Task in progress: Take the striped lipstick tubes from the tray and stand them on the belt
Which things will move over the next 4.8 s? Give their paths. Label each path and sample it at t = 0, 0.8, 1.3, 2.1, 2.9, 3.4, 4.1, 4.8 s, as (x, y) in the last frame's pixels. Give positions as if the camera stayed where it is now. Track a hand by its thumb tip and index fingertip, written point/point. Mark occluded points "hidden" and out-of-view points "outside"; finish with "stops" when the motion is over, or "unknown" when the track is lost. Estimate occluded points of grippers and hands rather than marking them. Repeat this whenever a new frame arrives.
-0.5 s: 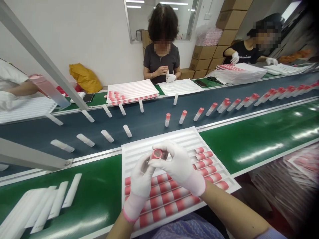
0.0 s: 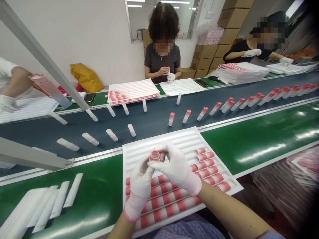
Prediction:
red and white lipstick base: (155, 156) (191, 110) stops
red and white lipstick base: (200, 151) (198, 153) (197, 154) (159, 152) (153, 156) (151, 154) (173, 114) (173, 114)
frosted white tube: (153, 163) (183, 117) stops
frosted white tube: (132, 130) (136, 127) (147, 148) (154, 159) (151, 162) (149, 159) (172, 121) (172, 121)
frosted white tube: (112, 135) (112, 135) (112, 135) (112, 135) (112, 135) (112, 135) (138, 126) (157, 151)
left hand: (156, 160)/(154, 154) (141, 129)/(139, 127) (151, 151)/(151, 147) (157, 161)/(160, 154) (155, 160)/(157, 153) (157, 160)/(159, 156) (143, 128)/(141, 128) (156, 152)/(160, 149)
right hand: (150, 162)/(154, 155) (167, 124)/(169, 117) (201, 155)/(196, 153) (156, 157)/(152, 144) (152, 160)/(150, 154) (151, 160)/(150, 158) (171, 127)/(172, 119) (182, 146)/(179, 140)

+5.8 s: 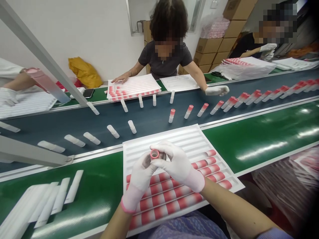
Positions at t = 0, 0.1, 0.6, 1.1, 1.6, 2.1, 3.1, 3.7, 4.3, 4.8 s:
red and white lipstick base: (155, 154) (154, 153) (157, 113) (187, 109) stops
red and white lipstick base: hidden hidden (212, 152) (211, 156) (176, 143) (169, 152) (155, 137) (168, 112) stops
frosted white tube: (152, 161) (152, 160) (157, 120) (170, 120) stops
frosted white tube: (132, 127) (132, 127) (135, 124) (148, 144) (169, 160) (164, 160) (152, 144) (166, 119) stops
frosted white tube: (113, 131) (113, 131) (113, 131) (113, 131) (113, 131) (113, 131) (113, 131) (133, 126) (178, 161) (170, 166)
left hand: (161, 160)/(160, 153) (161, 159)/(157, 149) (140, 127)/(134, 122) (147, 144)/(148, 140) (165, 158)/(171, 157) (163, 160)/(166, 157) (154, 148)/(149, 137) (138, 130)/(139, 127) (166, 161)/(170, 159) (164, 161)/(167, 159)
right hand: (154, 161)/(150, 154) (154, 158)/(150, 153) (160, 119)/(161, 114) (210, 155)/(205, 154) (174, 144)/(167, 134) (164, 156)/(161, 145) (151, 140)/(154, 137) (177, 144)/(175, 135) (182, 151)/(175, 139) (166, 156)/(161, 145)

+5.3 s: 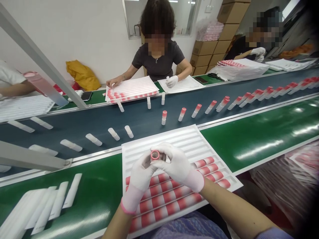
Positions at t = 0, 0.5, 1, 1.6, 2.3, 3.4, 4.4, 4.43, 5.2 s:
red and white lipstick base: hidden (152, 115) (178, 111) stops
red and white lipstick base: hidden (175, 174) (175, 173) (164, 139) (155, 154) (156, 117) (163, 116) stops
red and white lipstick base: hidden hidden hidden hidden hidden hidden (169, 145) (168, 145) (160, 156)
frosted white tube: (153, 162) (152, 121) (176, 118) stops
frosted white tube: (129, 131) (131, 128) (135, 143) (156, 153) (152, 158) (155, 123) (175, 120) stops
frosted white tube: (114, 134) (114, 134) (114, 134) (114, 134) (114, 134) (114, 134) (160, 156) (160, 157) (156, 161)
left hand: (162, 159)/(159, 153) (138, 130)/(132, 125) (141, 147)/(140, 143) (157, 157)/(166, 158) (157, 159)/(159, 152) (139, 131)/(128, 122) (159, 158)/(166, 161) (159, 158)/(166, 160) (159, 161)/(161, 156)
right hand: (153, 161)/(151, 154) (151, 119)/(153, 114) (177, 177)/(174, 176) (162, 144)/(159, 131) (151, 161)/(151, 149) (155, 118)/(154, 115) (168, 146)/(159, 139) (167, 146)/(159, 138) (157, 162)/(153, 154)

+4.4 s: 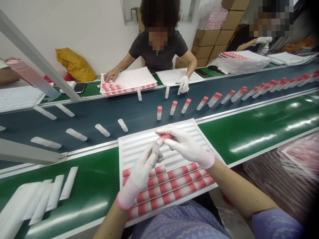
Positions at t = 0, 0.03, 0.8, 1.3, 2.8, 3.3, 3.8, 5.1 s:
red and white lipstick base: (165, 138) (164, 138) (156, 149) (152, 146) (167, 107) stops
red and white lipstick base: hidden hidden hidden hidden (151, 136) (146, 147) (146, 146) (149, 113)
frosted white tube: (156, 150) (155, 150) (151, 155) (149, 151) (164, 115) stops
frosted white tube: (123, 125) (123, 125) (123, 125) (123, 125) (146, 151) (142, 153) (143, 153) (148, 120)
frosted white tube: (102, 130) (102, 130) (102, 130) (102, 130) (102, 130) (102, 130) (102, 130) (107, 144)
left hand: (156, 152)/(163, 154) (155, 152)/(163, 153) (155, 154)/(158, 150) (155, 152)/(155, 146) (150, 152)/(154, 149) (154, 153)/(147, 149) (151, 152)/(146, 149) (117, 146)/(118, 141)
right hand: (164, 140)/(156, 133) (164, 140)/(156, 132) (153, 155)/(149, 147) (147, 155)/(146, 148) (155, 139)/(150, 128) (146, 154)/(147, 148) (143, 153)/(143, 147) (130, 180)/(123, 177)

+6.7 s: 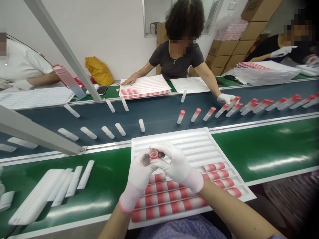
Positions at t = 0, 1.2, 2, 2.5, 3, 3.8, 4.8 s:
red and white lipstick base: (154, 154) (178, 114) stops
red and white lipstick base: hidden (137, 184) (156, 153) (154, 149) (161, 115) (185, 112) (185, 112)
red and white lipstick base: hidden hidden hidden hidden (160, 178) (163, 175) (159, 154)
frosted white tube: (152, 161) (197, 116) stops
frosted white tube: (142, 125) (123, 153) (151, 160) (151, 156) (157, 121) (183, 118) (183, 118)
frosted white tube: (120, 129) (120, 129) (120, 129) (120, 129) (120, 129) (131, 147) (155, 160)
left hand: (162, 161)/(158, 155) (129, 154)/(129, 150) (156, 158)/(157, 151) (155, 157)/(156, 149) (151, 138)/(139, 125) (139, 148)/(140, 142) (158, 162)/(161, 152)
right hand: (152, 161)/(150, 156) (139, 179)/(144, 179) (151, 157)/(153, 149) (151, 154)/(150, 149) (158, 121)/(160, 119) (164, 175)/(164, 180) (154, 160)/(157, 154)

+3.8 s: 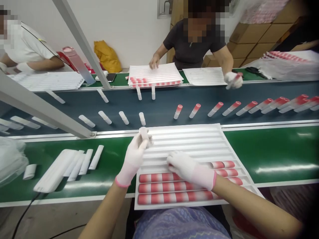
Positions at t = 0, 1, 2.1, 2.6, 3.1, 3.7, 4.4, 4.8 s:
red and white lipstick base: (170, 166) (174, 146) (179, 141) (183, 105) (192, 106) stops
red and white lipstick base: hidden hidden hidden (186, 167) (185, 165) (182, 132) (172, 147) (171, 149)
frosted white tube: (145, 135) (176, 151) (177, 146) (179, 112) (189, 114) stops
frosted white tube: (143, 119) (143, 119) (143, 119) (143, 119) (163, 126) (182, 149) (178, 153) (178, 156)
left hand: (148, 137)/(149, 132) (167, 153)/(170, 144) (171, 147)/(169, 138) (163, 121)/(155, 111) (161, 129)/(163, 127) (175, 149)/(179, 149) (173, 154)/(172, 145) (175, 156)/(173, 149)
right hand: (170, 166)/(170, 170) (164, 151)/(168, 145) (163, 147)/(169, 144) (176, 108)/(178, 106) (191, 170)/(189, 174) (183, 135)/(179, 124) (168, 152)/(169, 145) (168, 156)/(167, 151)

